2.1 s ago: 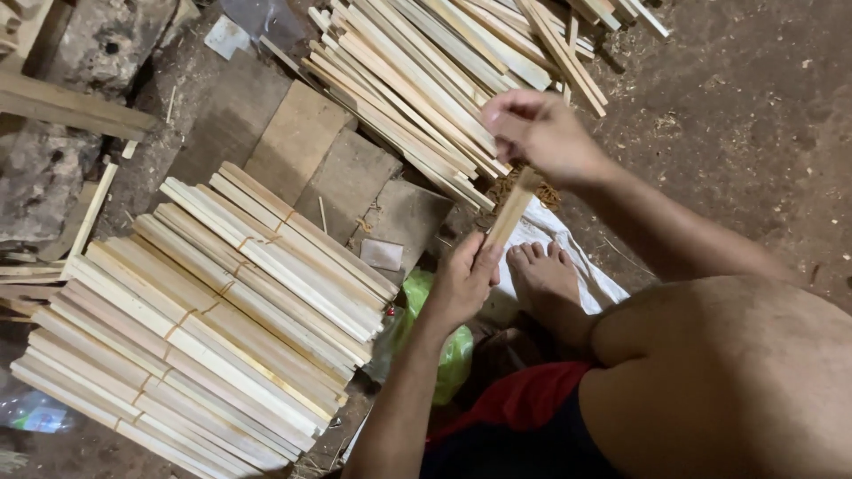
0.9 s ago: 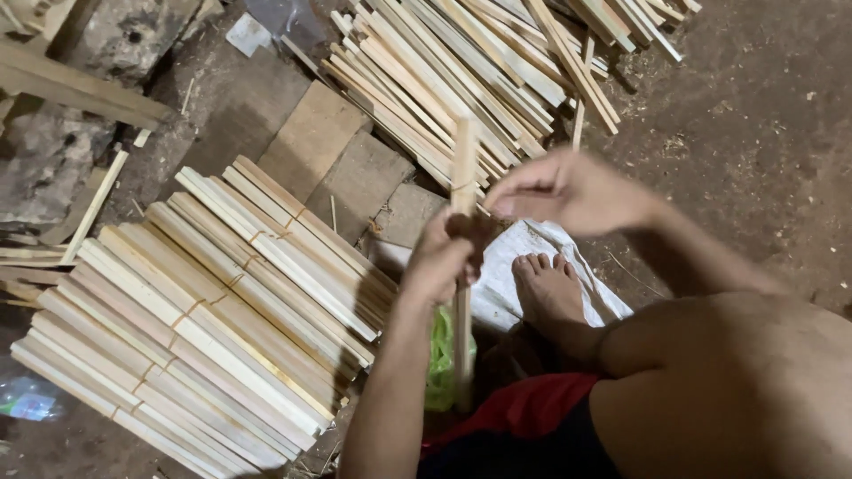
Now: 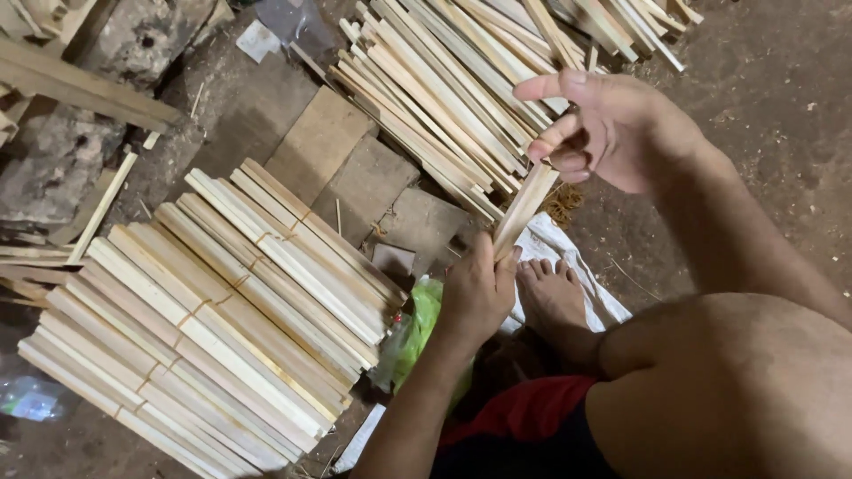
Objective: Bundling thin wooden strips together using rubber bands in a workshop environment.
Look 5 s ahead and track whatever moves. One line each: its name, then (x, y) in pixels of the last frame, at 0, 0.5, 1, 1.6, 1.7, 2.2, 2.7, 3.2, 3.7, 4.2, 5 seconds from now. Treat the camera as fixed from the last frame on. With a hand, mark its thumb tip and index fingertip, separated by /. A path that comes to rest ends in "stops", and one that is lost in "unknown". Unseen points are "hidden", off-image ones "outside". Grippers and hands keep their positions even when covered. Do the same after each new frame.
bundle of tan wooden strips: (506, 239) (468, 233) (491, 133) (452, 156) (429, 164) (270, 231) (263, 235) (294, 231) (302, 223) (294, 222) (294, 222)
orange rubber band: (539, 162) (468, 206) (491, 108) (442, 140) (408, 148) (222, 239) (233, 237) (266, 226) (274, 217) (280, 219) hidden
left hand: (514, 254)/(499, 257) (485, 227)/(465, 197) (498, 234)/(508, 269) (473, 245)/(480, 240) (466, 252)/(473, 241) (359, 267)/(370, 269) (322, 277)/(310, 269) (328, 272)/(283, 265) (330, 270)/(293, 263) (373, 247)/(351, 236) (372, 239)/(359, 223)
right hand: (576, 83)/(515, 94) (493, 162)/(489, 166) (480, 144)/(475, 159) (468, 188)/(471, 198) (452, 189)/(461, 198) (335, 244)/(345, 226) (316, 238)/(317, 223) (337, 238)/(318, 233) (335, 211)/(334, 221) (450, 145)/(446, 139) (416, 235)/(418, 225)

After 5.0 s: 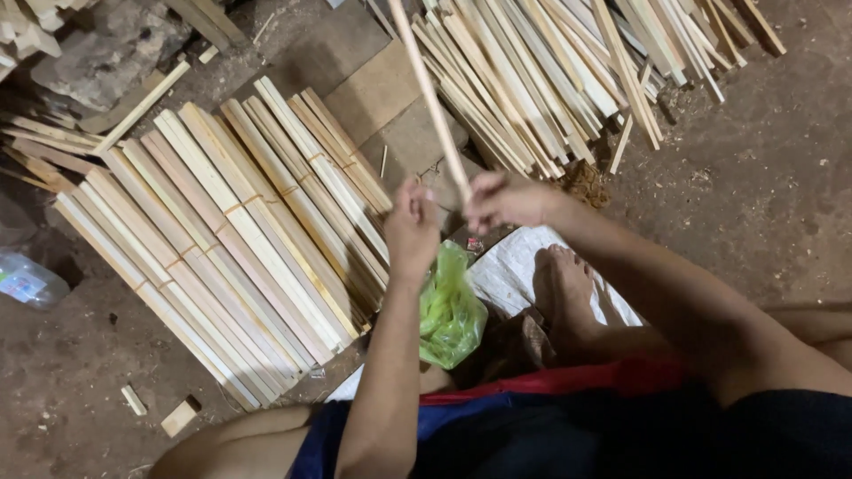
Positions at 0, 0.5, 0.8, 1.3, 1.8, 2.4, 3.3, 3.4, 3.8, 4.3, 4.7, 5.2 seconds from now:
bundle of tan and cream wooden strips: (431, 100) (379, 185) (395, 194) (383, 191) (387, 201) (469, 208) (467, 216) (462, 224) (447, 233) stops
left hand: (433, 194)/(416, 179) (383, 186)/(398, 179) (396, 191)/(408, 185) (380, 190)/(388, 180) (389, 195)/(400, 186) (475, 222)/(484, 205) (472, 219)/(485, 214) (466, 205)/(479, 204) (451, 191)/(465, 188) (446, 186)/(461, 184) stops
right hand: (465, 207)/(467, 200) (501, 172)/(522, 173) (506, 190)/(518, 176) (455, 225)/(450, 226) (439, 244)/(433, 242) (477, 108)/(473, 47) (477, 115)/(471, 79) (469, 128)/(460, 94) (583, 96)/(605, 102) (579, 200)/(584, 196) (567, 199)/(577, 196) (578, 198)/(584, 197)

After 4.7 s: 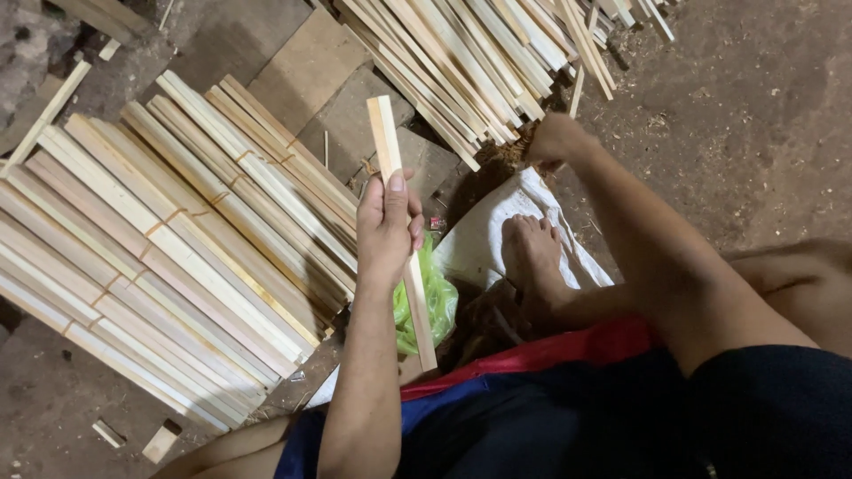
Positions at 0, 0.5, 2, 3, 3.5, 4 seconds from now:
bundle of tan and cream wooden strips: (403, 229) (401, 229) (402, 233) (408, 244) (399, 224) (421, 242)
orange rubber band: hidden hidden (409, 175) (385, 165) (386, 149) hidden
left hand: (392, 179)/(410, 173) (391, 179)/(408, 171) (413, 183)/(411, 185) (420, 202)/(417, 176) (406, 197)/(405, 192) (430, 202)/(428, 200)
right hand: (532, 165)/(542, 160) (544, 162)/(550, 159) (425, 170)/(424, 171) (414, 173)/(386, 180) (418, 29)/(374, 78) (387, 189)/(379, 186)

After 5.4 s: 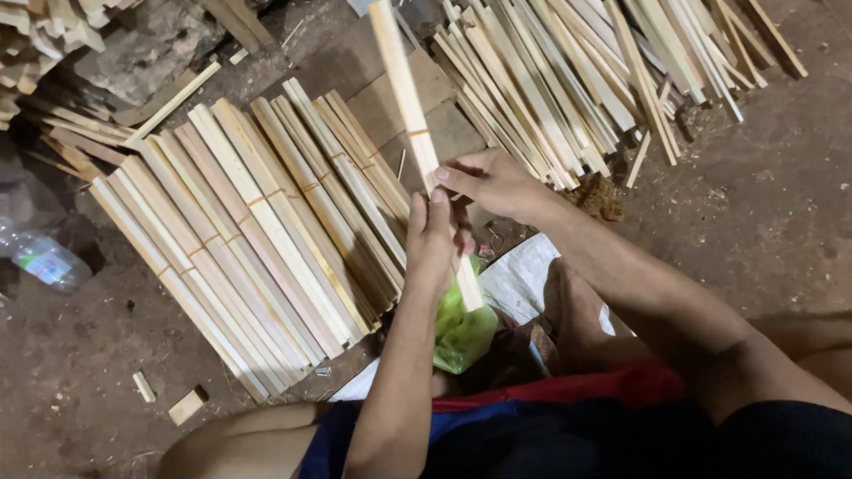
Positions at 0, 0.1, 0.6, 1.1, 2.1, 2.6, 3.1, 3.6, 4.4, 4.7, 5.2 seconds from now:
bundle of tan and cream wooden strips: (426, 156) (415, 166) (394, 170) (389, 171) (388, 155) stops
bundle of pale pink and white wooden strips: hidden hidden hidden hidden hidden hidden (522, 88) (384, 147) (426, 175) (404, 164) (400, 158)
orange rubber band: (417, 132) (400, 139) (376, 150) (377, 152) (390, 145) (390, 145) (390, 145) hidden hidden hidden hidden
left hand: (435, 191)/(438, 193) (429, 193)/(419, 194) (410, 204)/(393, 196) (394, 209)/(384, 199) (447, 178)/(460, 169) (458, 191)/(466, 188) (458, 196)/(466, 194) (417, 182)/(415, 169) (438, 196)/(442, 187) (420, 188)/(422, 179) (416, 193)/(420, 187)
right hand: (443, 179)/(443, 188) (443, 188)/(444, 192) (430, 205)/(420, 196) (390, 198)/(400, 191) (524, 167)/(521, 161) (540, 171)/(544, 168) (532, 167)/(536, 159) (477, 255)/(469, 243) (528, 168)/(528, 164) (479, 219)/(478, 208) (454, 253)/(459, 246)

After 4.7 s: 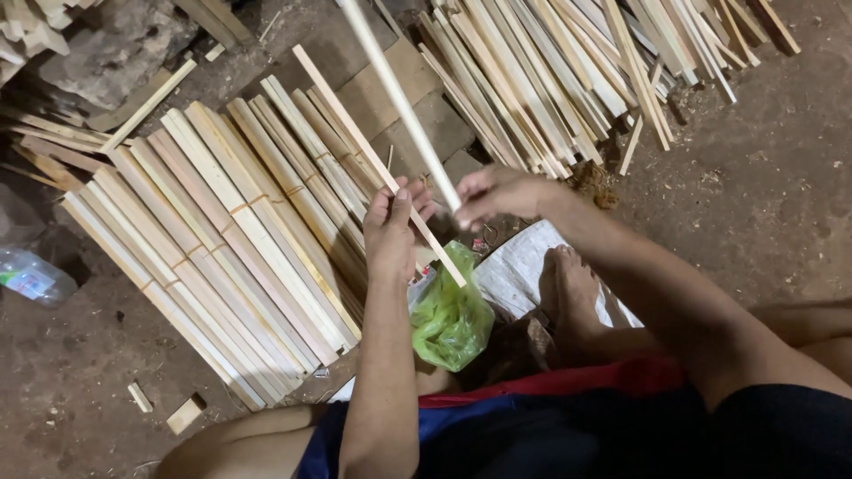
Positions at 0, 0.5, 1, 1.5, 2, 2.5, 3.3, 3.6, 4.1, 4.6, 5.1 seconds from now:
bundle of pale pink and white wooden strips: (381, 168) (376, 161) (392, 215) (461, 240) (453, 234) (422, 230) (425, 236) (418, 237) (423, 244) (439, 256) (433, 229)
left hand: (399, 191)/(401, 181) (395, 197)/(398, 190) (369, 180)/(377, 170) (460, 200)/(468, 186) (454, 197)/(464, 197) (411, 186)/(425, 185) (422, 188)/(430, 193) (428, 180)/(418, 182) (442, 203)/(440, 210) (465, 207)/(459, 202) (439, 194)/(440, 208)
right hand: (461, 220)/(460, 208) (438, 255)/(444, 247) (445, 264)/(449, 255) (463, 138)/(447, 105) (468, 118)/(458, 106) (497, 228)/(504, 230) (484, 229)/(492, 231) (449, 175)/(449, 164) (446, 166)/(432, 172) (468, 155)/(456, 162) (472, 80)/(437, 107)

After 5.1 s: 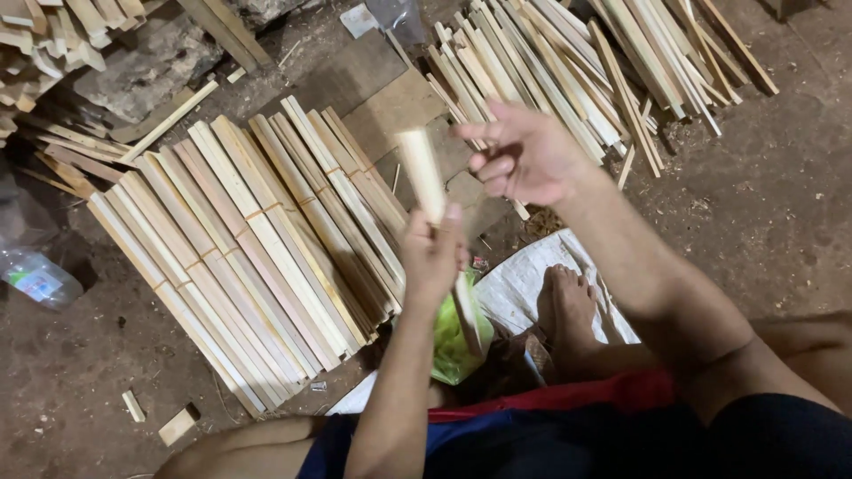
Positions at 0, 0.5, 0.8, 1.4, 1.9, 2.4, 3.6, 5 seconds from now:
bundle of pale pink and white wooden strips: (442, 239) (474, 241) (452, 251) (463, 154) (446, 165) (360, 165) (316, 207) (314, 203)
orange rubber band: (455, 170) (448, 193) (445, 205) (461, 123) (441, 144) (343, 147) (308, 193) (306, 189)
left hand: (449, 206)/(449, 220) (488, 233)/(481, 232) (464, 220)/(449, 202) (472, 205)/(486, 222) (451, 210)/(466, 214) (392, 196)/(393, 188) (332, 225)/(293, 211) (455, 202)/(459, 197)
right hand: (487, 100)/(453, 124) (486, 156)/(462, 144) (465, 158)/(462, 151) (449, 126)/(451, 138) (441, 151)/(441, 158) (412, 241)/(428, 228) (373, 251)/(363, 248) (513, 171)/(522, 181)

